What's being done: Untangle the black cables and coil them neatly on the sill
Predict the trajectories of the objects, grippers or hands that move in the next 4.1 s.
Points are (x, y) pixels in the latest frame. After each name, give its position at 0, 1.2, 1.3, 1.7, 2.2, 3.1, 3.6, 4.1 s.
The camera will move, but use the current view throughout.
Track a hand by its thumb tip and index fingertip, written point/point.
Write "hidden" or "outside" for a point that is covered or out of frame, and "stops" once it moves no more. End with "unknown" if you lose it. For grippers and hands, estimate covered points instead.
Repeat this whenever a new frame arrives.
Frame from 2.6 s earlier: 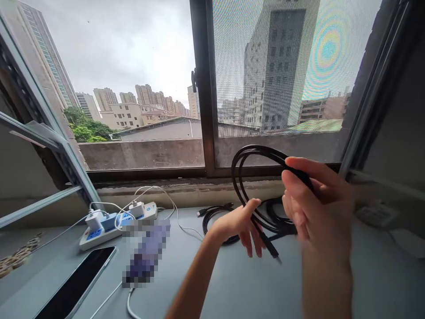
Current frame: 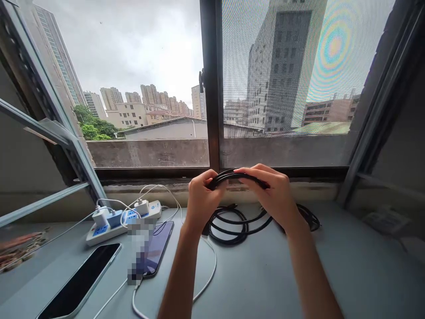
black cable: (239, 202) (226, 190) (230, 192) (229, 192) (219, 191) (226, 199) (238, 195) (227, 216)
left hand: (228, 181)/(220, 191) (206, 172)/(190, 194) (209, 172)/(193, 194) (210, 175)/(200, 196) (206, 173)/(194, 193) (215, 177)/(206, 189) (225, 184)/(220, 193) (214, 207)/(212, 205)
right hand: (240, 180)/(233, 174) (241, 177)/(251, 195) (242, 175)/(252, 194) (247, 173)/(253, 168) (245, 172)/(248, 171) (240, 184)/(233, 168) (244, 170)/(242, 167) (238, 207)/(236, 201)

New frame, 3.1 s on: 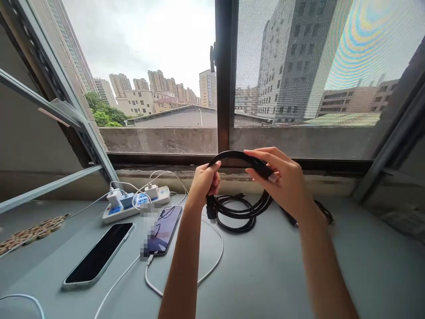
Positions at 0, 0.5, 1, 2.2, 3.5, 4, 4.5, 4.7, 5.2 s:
black cable: (240, 184) (252, 181) (234, 203) (236, 206) (234, 212) stops
black cable: (310, 211) (310, 211) (310, 211) (310, 211) (310, 211) (298, 207) (300, 209) (301, 200) (317, 171)
left hand: (224, 163)/(215, 176) (234, 172)/(229, 181) (220, 194)/(218, 193) (226, 197)/(222, 195) (215, 167)/(213, 166) (180, 152)/(192, 165) (161, 156)/(165, 182) (152, 155)/(159, 181) (182, 153)/(187, 180)
right hand: (253, 171)/(246, 154) (257, 157)/(255, 154) (245, 196)/(243, 190) (243, 196)/(245, 194) (282, 191)/(285, 192) (289, 204)/(291, 208) (292, 203)/(291, 201) (296, 188)/(294, 190) (343, 152)/(342, 150)

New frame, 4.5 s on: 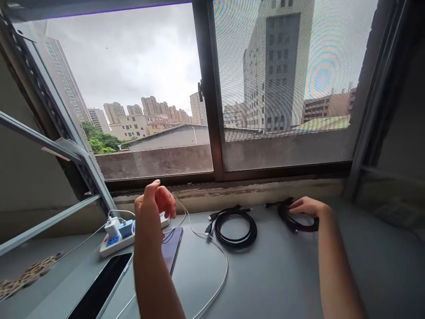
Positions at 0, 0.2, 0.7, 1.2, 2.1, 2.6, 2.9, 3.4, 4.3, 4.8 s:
black cable: (297, 214) (296, 206) (302, 177) (281, 196) (259, 210) (256, 206) (249, 209) (251, 214) (260, 214) (252, 218)
left hand: (162, 181)/(167, 204) (154, 182)/(162, 204) (181, 176)/(187, 200) unknown
right hand: (291, 210)/(289, 208) (291, 194)/(290, 196) (320, 158)/(320, 156) (293, 156)/(293, 166) (291, 180)/(294, 175) (288, 170)/(294, 154) (273, 179)/(283, 151) (261, 181)/(268, 153) (265, 181)/(269, 155) (250, 214)/(253, 169)

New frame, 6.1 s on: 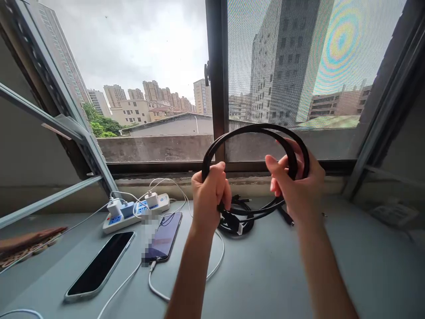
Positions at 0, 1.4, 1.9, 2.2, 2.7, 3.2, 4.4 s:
black cable: (254, 174) (256, 181) (264, 191) (260, 191) (281, 182) (283, 181) (257, 175)
left hand: (227, 164)/(211, 195) (226, 162)/(206, 191) (242, 172)/(219, 199) (236, 164)/(220, 190) (254, 184)/(253, 199) (269, 190)/(279, 213) (240, 170)/(237, 163)
right hand: (266, 158)/(274, 143) (282, 159)/(285, 128) (287, 158)/(281, 143) (267, 169)/(271, 141) (313, 159)/(315, 157) (327, 179)/(346, 192) (279, 157)/(276, 135)

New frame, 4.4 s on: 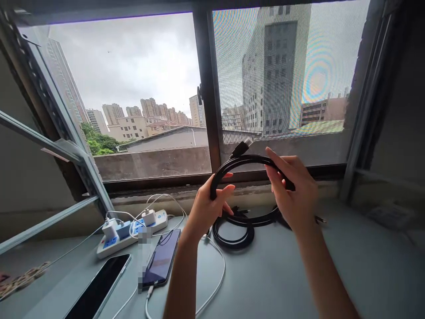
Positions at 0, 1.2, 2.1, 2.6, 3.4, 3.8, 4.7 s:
black cable: (251, 188) (239, 215) (240, 221) (238, 223) (244, 215) (241, 205) (232, 210)
left hand: (234, 184)/(232, 177) (225, 177)/(227, 181) (243, 186)/(240, 205) (238, 184)/(227, 208) (231, 176)/(231, 200) (225, 184)/(220, 198) (216, 189)/(215, 198)
right hand: (269, 170)/(264, 151) (252, 182)/(243, 175) (253, 183)/(241, 177) (242, 194)/(237, 184) (241, 187)/(242, 182) (248, 178)/(250, 165) (241, 191)/(235, 181)

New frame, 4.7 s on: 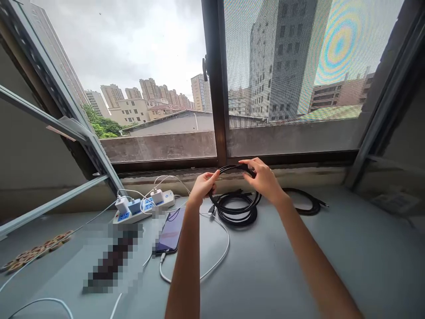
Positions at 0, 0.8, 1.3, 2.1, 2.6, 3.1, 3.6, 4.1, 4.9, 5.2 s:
black cable: (236, 190) (237, 204) (236, 205) stops
black cable: (301, 201) (301, 201) (301, 201) (301, 201) (292, 197) (284, 193) (276, 189) (294, 180) hidden hidden
left hand: (220, 170)/(219, 179) (224, 193)/(221, 192) (220, 189)/(218, 190) (218, 178)/(217, 180) (218, 174)/(219, 176) (216, 174)/(220, 175) (217, 171)/(221, 172) (224, 161)/(226, 165) (251, 165)/(242, 177) (258, 164)/(247, 175)
right hand: (245, 173)/(239, 163) (250, 194)/(242, 184) (248, 196)/(242, 189) (274, 196)/(278, 192) unknown

